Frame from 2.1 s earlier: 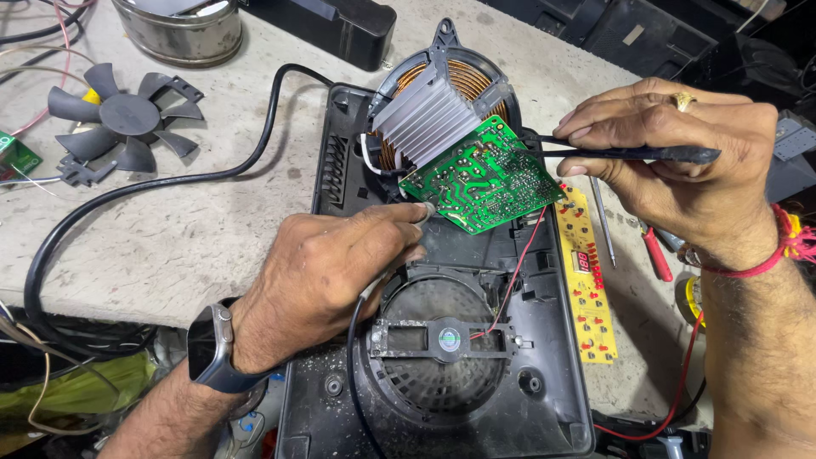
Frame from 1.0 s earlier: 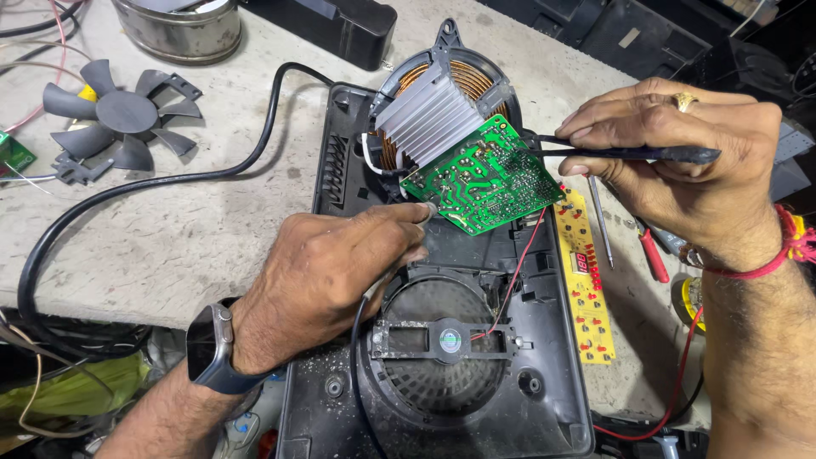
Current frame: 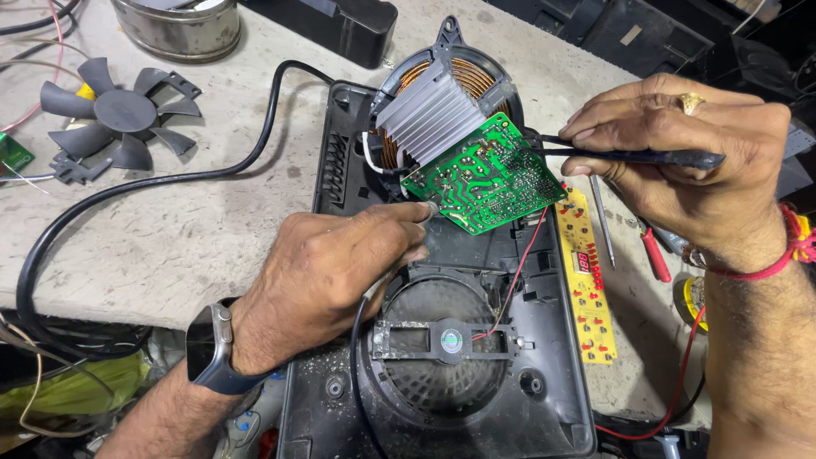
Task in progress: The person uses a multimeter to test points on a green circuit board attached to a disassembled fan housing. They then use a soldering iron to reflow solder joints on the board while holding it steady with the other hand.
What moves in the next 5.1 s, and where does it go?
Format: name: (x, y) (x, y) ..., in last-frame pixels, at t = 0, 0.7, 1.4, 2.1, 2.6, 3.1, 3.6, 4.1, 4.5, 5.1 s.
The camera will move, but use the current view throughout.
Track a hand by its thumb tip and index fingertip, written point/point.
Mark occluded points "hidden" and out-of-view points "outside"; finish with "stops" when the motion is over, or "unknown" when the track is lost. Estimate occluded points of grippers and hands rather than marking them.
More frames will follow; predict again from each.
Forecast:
black tweezers: (634, 156) (634, 155) (636, 158) (716, 259) (731, 317) (720, 348) (728, 357) (719, 361) (704, 362) (661, 355)
grey multimeter probe with black lead: (385, 275) (384, 277) (385, 278) (391, 273) (404, 253) stops
left hand: (412, 260)/(403, 244) (416, 261)/(404, 243) (414, 261)/(405, 242) (424, 259)/(416, 243) (423, 255)/(418, 239) (427, 254)/(424, 234) (425, 254)/(429, 234) stops
right hand: (563, 161)/(588, 141) (565, 158)/(588, 140) (567, 163)/(590, 143) (635, 248)/(706, 221) (693, 318)/(708, 306) (677, 342)/(703, 335) (676, 344)/(706, 341) (667, 351)/(699, 343) (661, 353)/(690, 346) unknown

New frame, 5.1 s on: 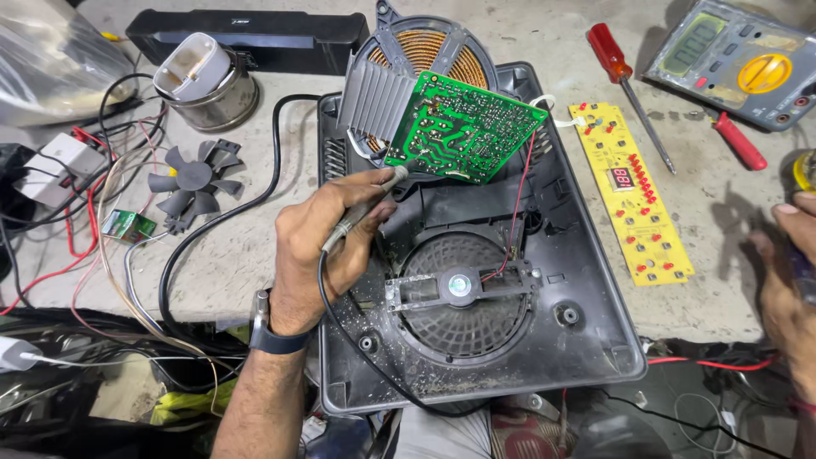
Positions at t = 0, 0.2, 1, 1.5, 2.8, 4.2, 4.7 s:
black tweezers: (784, 242) (786, 246) (731, 220) (730, 217) (735, 192) hidden (754, 238)

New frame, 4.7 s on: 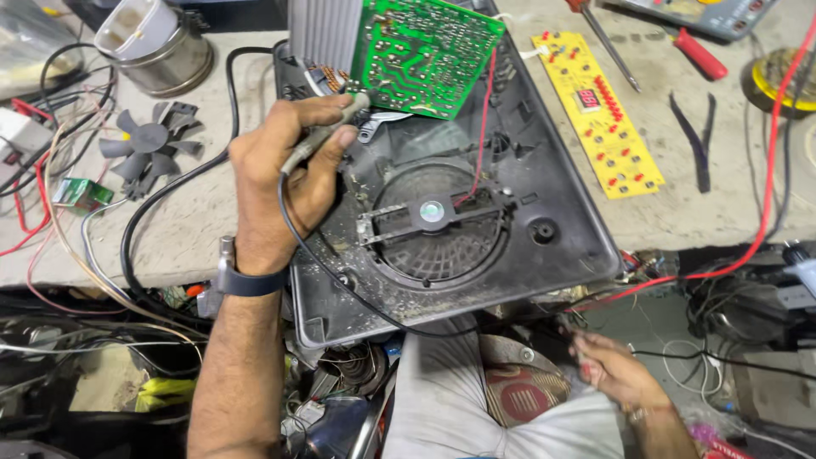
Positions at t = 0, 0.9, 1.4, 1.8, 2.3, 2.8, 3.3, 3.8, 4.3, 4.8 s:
grey multimeter probe with black lead: (320, 134) (332, 142) (333, 142) (336, 135) (339, 136) (340, 135) (338, 133) (335, 137) stops
grey multimeter probe with red lead: (574, 334) (790, 272) (595, 115) (544, 116) (538, 111) (526, 114) (519, 115) (524, 116) (714, 68) outside
left hand: (347, 126)/(328, 115) (360, 139)/(341, 117) (361, 136)/(339, 117) (363, 129)/(342, 117) (365, 128)/(346, 117) (366, 126)/(347, 116) (363, 126)/(348, 111) (359, 129)/(344, 113) stops
right hand: (577, 341)/(567, 333) (754, 282)/(753, 271) (605, 112)/(604, 103) (545, 121)/(546, 104) (541, 119)/(541, 99) (537, 129)/(536, 111) (533, 139)/(531, 120) (535, 142)/(532, 120) (691, 79)/(679, 51) (587, 13)/(577, 4)

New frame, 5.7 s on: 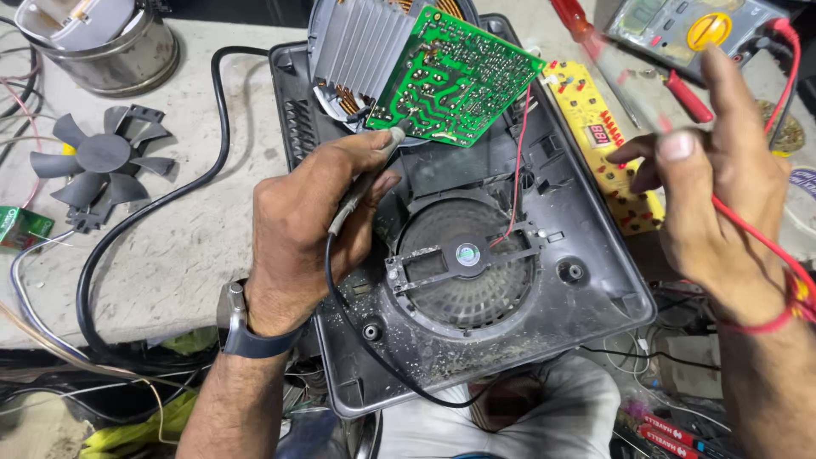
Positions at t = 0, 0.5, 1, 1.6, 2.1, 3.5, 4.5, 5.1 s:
grey multimeter probe with black lead: (363, 182) (377, 191) (366, 213) (363, 185) (370, 180) stops
grey multimeter probe with red lead: (650, 108) (567, 154) (562, 159) (556, 165) (558, 161) (547, 161) (558, 165) (560, 160)
left hand: (384, 179)/(374, 157) (389, 186)/(389, 140) (392, 191)/(390, 148) (397, 168)/(381, 158) (400, 169)/(383, 158) (396, 161)/(382, 152) (396, 169)/(380, 157) (399, 170)/(380, 162)
right hand: (674, 129)/(646, 105) (574, 149)/(561, 136) unknown

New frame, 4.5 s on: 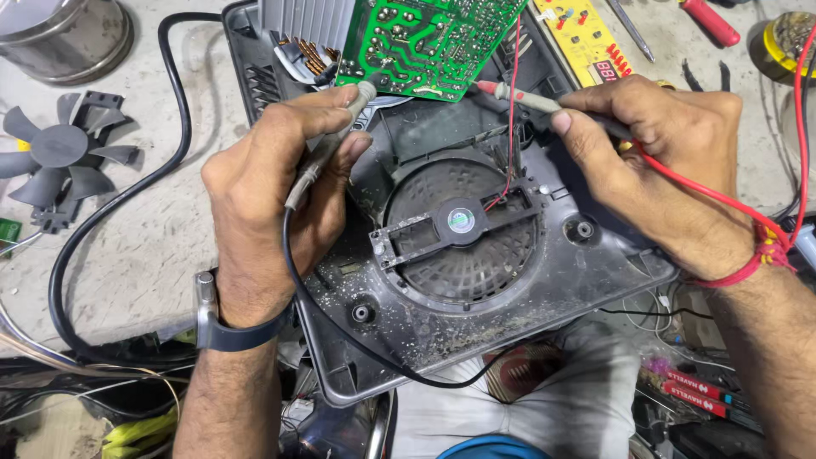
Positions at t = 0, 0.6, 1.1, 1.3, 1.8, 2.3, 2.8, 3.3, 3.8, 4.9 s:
right hand: (561, 113)/(573, 97) (562, 111)/(576, 97) (559, 113)/(570, 94) (551, 117)/(560, 94) (555, 116)/(563, 96) (552, 119)/(561, 93) (554, 116)/(566, 93) (562, 111)/(577, 103) (569, 105)/(588, 105) (576, 107)/(596, 105)

